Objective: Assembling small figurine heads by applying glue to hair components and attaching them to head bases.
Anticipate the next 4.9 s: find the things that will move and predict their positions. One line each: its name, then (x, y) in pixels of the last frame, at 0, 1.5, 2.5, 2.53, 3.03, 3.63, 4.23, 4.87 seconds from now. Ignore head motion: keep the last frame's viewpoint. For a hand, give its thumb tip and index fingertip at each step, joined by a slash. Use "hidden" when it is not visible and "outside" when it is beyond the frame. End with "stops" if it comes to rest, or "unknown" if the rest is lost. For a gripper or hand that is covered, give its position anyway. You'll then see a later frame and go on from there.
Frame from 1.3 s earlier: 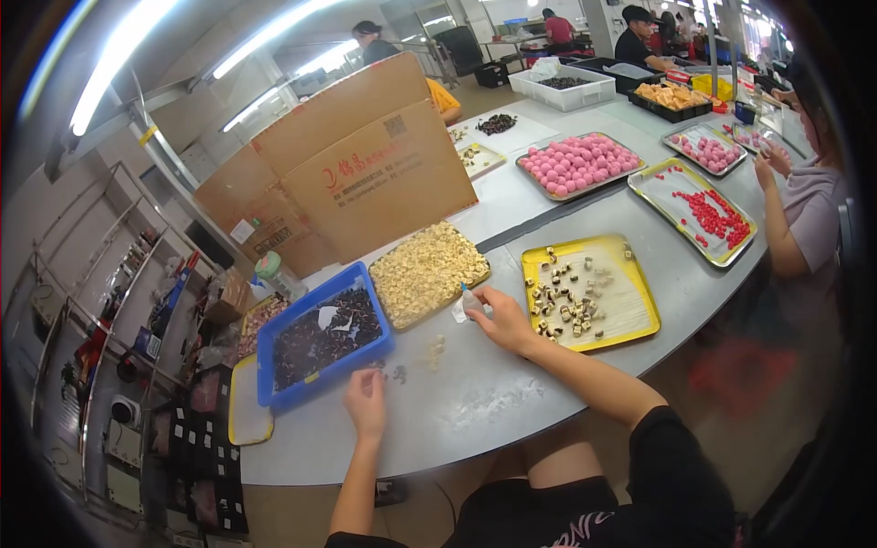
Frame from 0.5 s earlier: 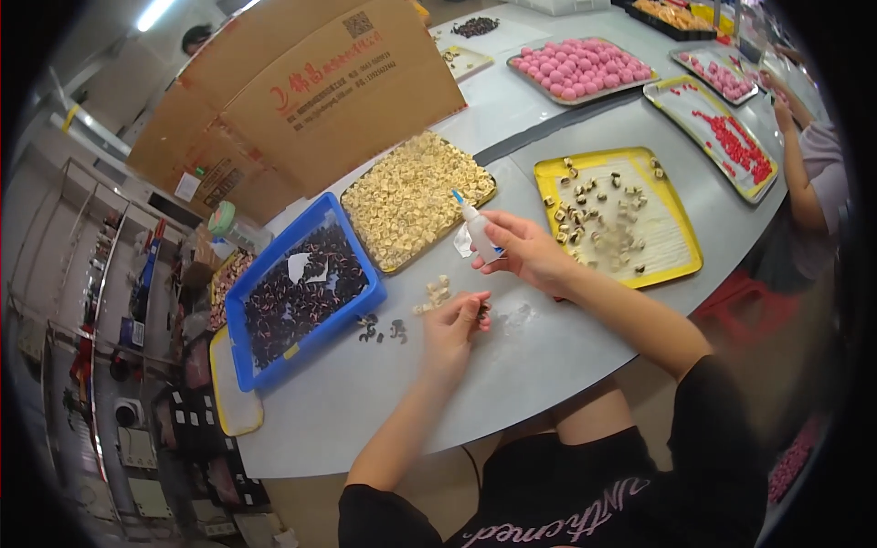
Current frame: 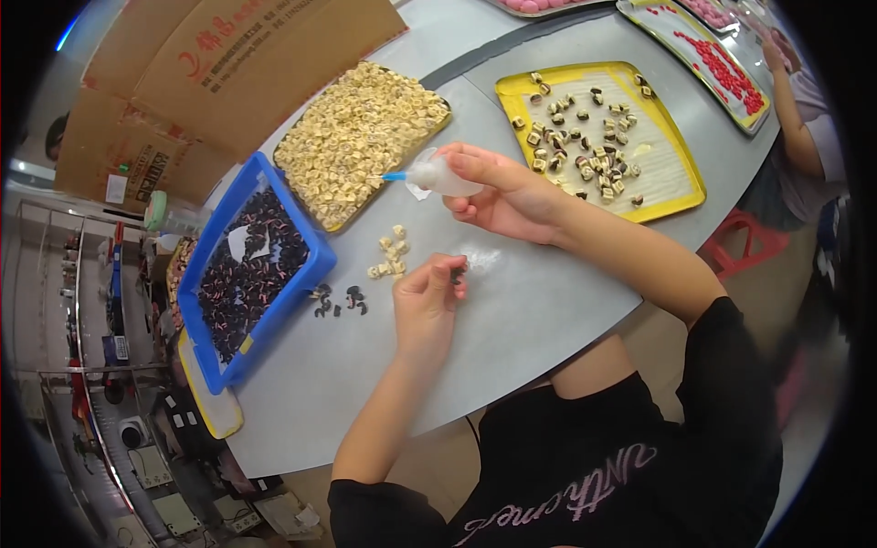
small glue bottle with blue nozzle: (438, 174) (457, 172) (474, 176) (474, 176) (472, 183) stops
left hand: (439, 265)/(466, 263) (459, 270)/(449, 249) (467, 271)/(448, 234) (469, 271)/(448, 234) (473, 275)/(451, 235) stops
right hand: (453, 156)/(433, 161) (455, 137)/(434, 162) (451, 151)/(448, 171) (451, 152)/(449, 172) (446, 159)/(447, 180) stops

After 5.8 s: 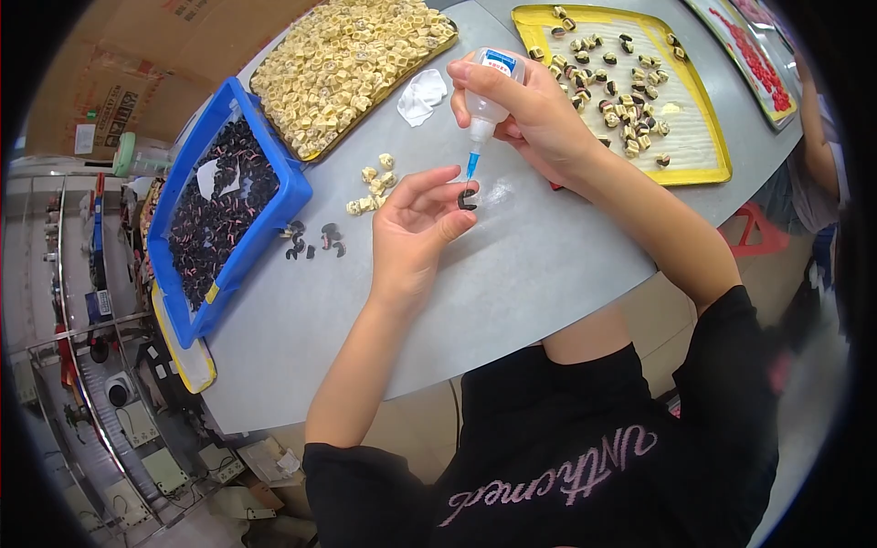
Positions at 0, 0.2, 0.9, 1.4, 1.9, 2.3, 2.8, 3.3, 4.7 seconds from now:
small glue bottle with blue nozzle: (488, 103) (488, 102) (492, 98) (450, 61) (446, 96) (465, 89) stops
black curved figurine hair piece: (466, 199) (466, 199) (461, 198) hidden hidden hidden (540, 276) (547, 270) (409, 167)
cream figurine head base: (388, 178) (388, 178) (388, 178) (388, 178) (388, 178) (388, 178) (388, 178) (388, 178) (417, 162)
left hand: (473, 218)/(453, 169) (474, 218)/(454, 168) (470, 216)/(450, 170) (466, 211)/(449, 169) (431, 209)/(415, 168) (478, 205)/(467, 165) (533, 296)/(540, 247) (544, 295)/(553, 251) (411, 181)/(385, 147)
right hand: (456, 67)/(466, 95) (457, 67)/(467, 94) (461, 62)/(466, 86) (452, 76)/(451, 54) (442, 117)/(451, 80) (461, 99)/(475, 59) (443, 175)/(405, 162) (427, 199)/(403, 184) (431, 151)/(409, 144)

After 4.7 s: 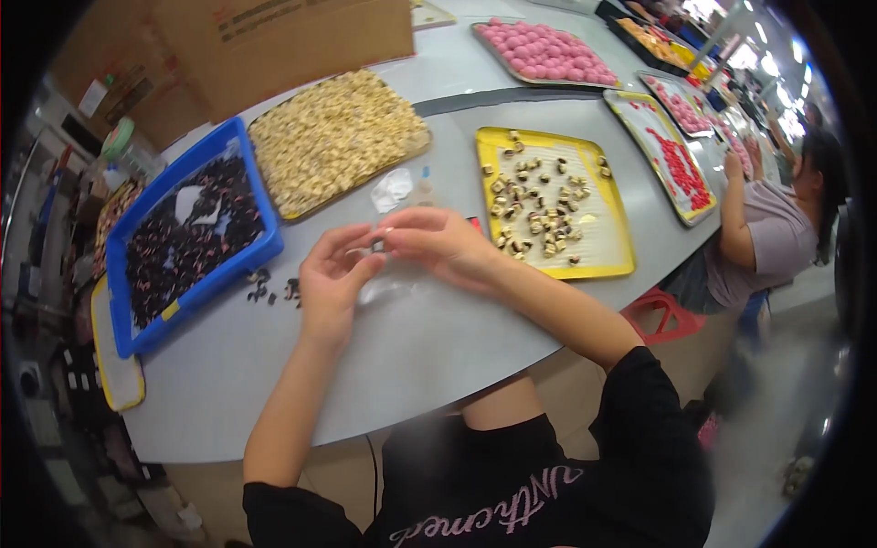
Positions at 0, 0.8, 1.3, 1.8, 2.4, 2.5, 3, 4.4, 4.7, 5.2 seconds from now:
black curved figurine hair piece: (375, 245) (384, 249) (390, 251) (397, 254) (421, 287) (428, 298) (436, 336) (430, 353) (430, 348) (426, 330)
cream figurine head base: (384, 242) (392, 246) (398, 248) (403, 253) (428, 286) (434, 297) (441, 334) (434, 351) (434, 346) (430, 327)
left hand: (375, 257)/(360, 225) (392, 256)/(378, 228) (390, 266)/(387, 235) (396, 269)/(393, 239) (422, 298)/(413, 275) (423, 305)/(418, 287) (435, 332)/(431, 324) (460, 358)/(427, 341) (440, 341)/(428, 335) (440, 330)/(422, 312)
right hand: (397, 236)/(378, 227) (404, 236)/(400, 231) (406, 247)/(392, 228) (408, 248)/(393, 233) (436, 293)/(411, 241) (441, 306)/(416, 248) (455, 349)/(417, 274) (457, 369)/(412, 295) (453, 362)/(410, 288) (447, 340)/(402, 281)

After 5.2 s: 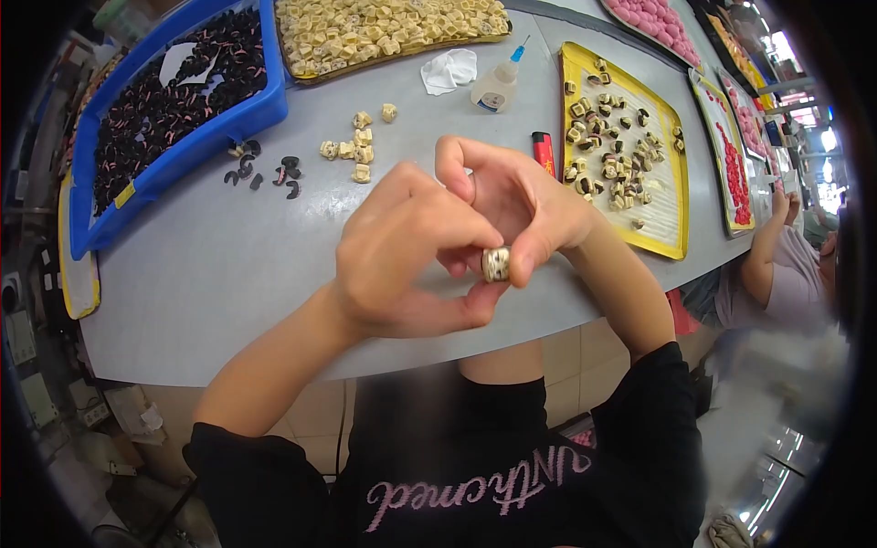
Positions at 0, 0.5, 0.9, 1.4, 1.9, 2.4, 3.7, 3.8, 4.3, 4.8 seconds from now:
black curved figurine hair piece: (485, 266) (478, 220) (465, 215) (466, 210) (479, 222) (478, 247) (440, 181) (437, 180) (441, 167) (441, 166)
cream figurine head base: (497, 264) (478, 204) (469, 200) (478, 207) (493, 222) (492, 246) (453, 179) (450, 178) (455, 167) (456, 164)
left hand: (494, 268)/(490, 239) (455, 231)/(462, 179) (456, 225)/(457, 184) (443, 233)/(455, 184) (432, 243)/(460, 197) (441, 263)/(463, 217) (439, 204)/(441, 166) (440, 203)/(441, 166) (436, 193)/(450, 156) (435, 189)/(449, 149)
right hand: (526, 294)/(460, 185) (519, 200)/(456, 157) (499, 215)/(456, 146) (498, 226)/(462, 142) (502, 251)/(471, 146) (495, 272)/(481, 157) (464, 191)/(451, 145) (460, 193)/(452, 148) (461, 182)/(467, 149) (462, 176)/(469, 149)

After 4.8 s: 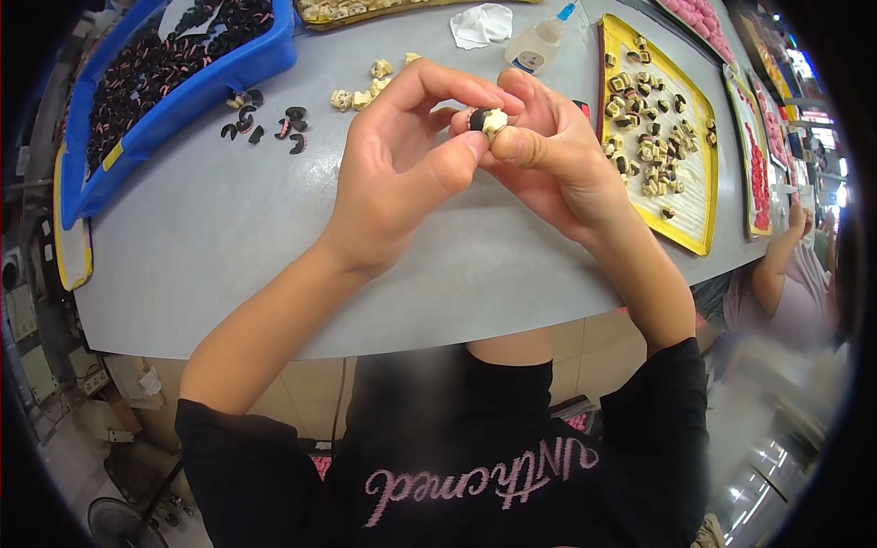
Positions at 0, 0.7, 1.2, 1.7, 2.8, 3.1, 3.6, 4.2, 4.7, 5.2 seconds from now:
black curved figurine hair piece: (477, 122) (474, 126) (484, 118) (478, 122) (465, 92) (462, 105) (458, 114) (468, 108) stops
cream figurine head base: (495, 122) (489, 128) (498, 118) (492, 118) (473, 94) (472, 105) (468, 115) (474, 108) (479, 108) (469, 105)
left hand: (470, 148)/(486, 105) (486, 156)/(488, 109) (490, 152)/(477, 101) (471, 151)/(473, 104) (449, 118)/(443, 90) (447, 124)/(439, 101) (445, 137)/(433, 116) (448, 130)/(438, 102) (469, 122)/(460, 87) (467, 126)/(467, 90)
right hand: (504, 136)/(507, 107) (497, 145)/(507, 100) (508, 136)/(517, 83) (515, 139)/(500, 94) (484, 116)/(548, 85) (478, 127)/(535, 96) (477, 137)/(535, 104) (484, 130)/(542, 101) (486, 119)/(548, 102) (486, 121)/(550, 102)

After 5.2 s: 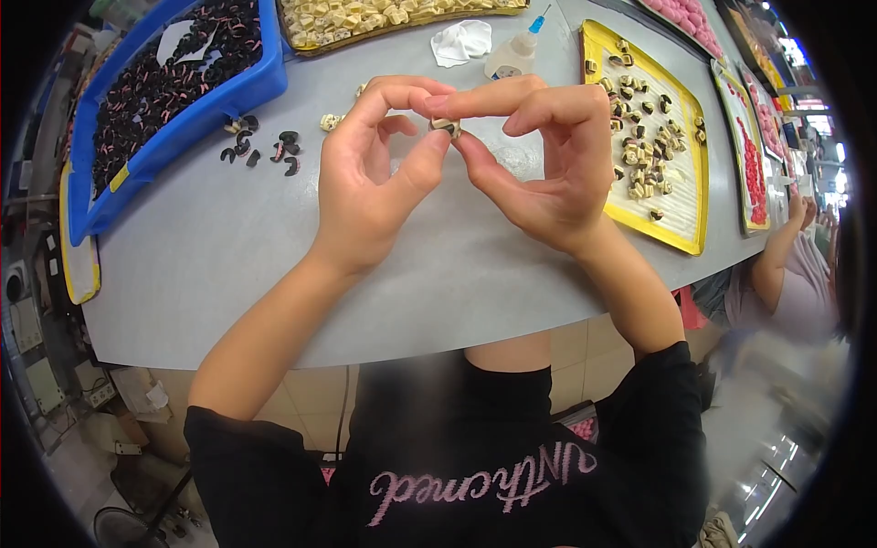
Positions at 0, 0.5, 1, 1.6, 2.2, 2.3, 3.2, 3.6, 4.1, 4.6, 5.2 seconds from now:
black curved figurine hair piece: (448, 129) (443, 146) (440, 153) (458, 158) (477, 163) (472, 158) (442, 150) stops
cream figurine head base: (443, 125) (432, 142) (429, 149) (448, 129) (478, 169) (479, 160) (456, 148) (459, 149) (457, 151) (456, 151) (460, 158)
left hand: (441, 144)/(441, 109) (433, 158)/(429, 124) (432, 159)/(433, 135) (448, 153)/(440, 118) (457, 179)/(462, 157) (466, 174)/(463, 135) (452, 171)/(465, 138) (449, 167)/(473, 139) (450, 167)/(464, 147) (449, 171)/(459, 151) (447, 174)/(469, 154)
right hand: (461, 138)/(516, 116) (460, 153)/(512, 138) (455, 157)/(509, 144) (471, 141)/(507, 112) (483, 194)/(469, 151) (482, 182)/(476, 138) (478, 163)/(440, 117) (471, 166)/(445, 125) (479, 170)/(443, 123) (477, 166)/(438, 125) (468, 161)/(454, 128)

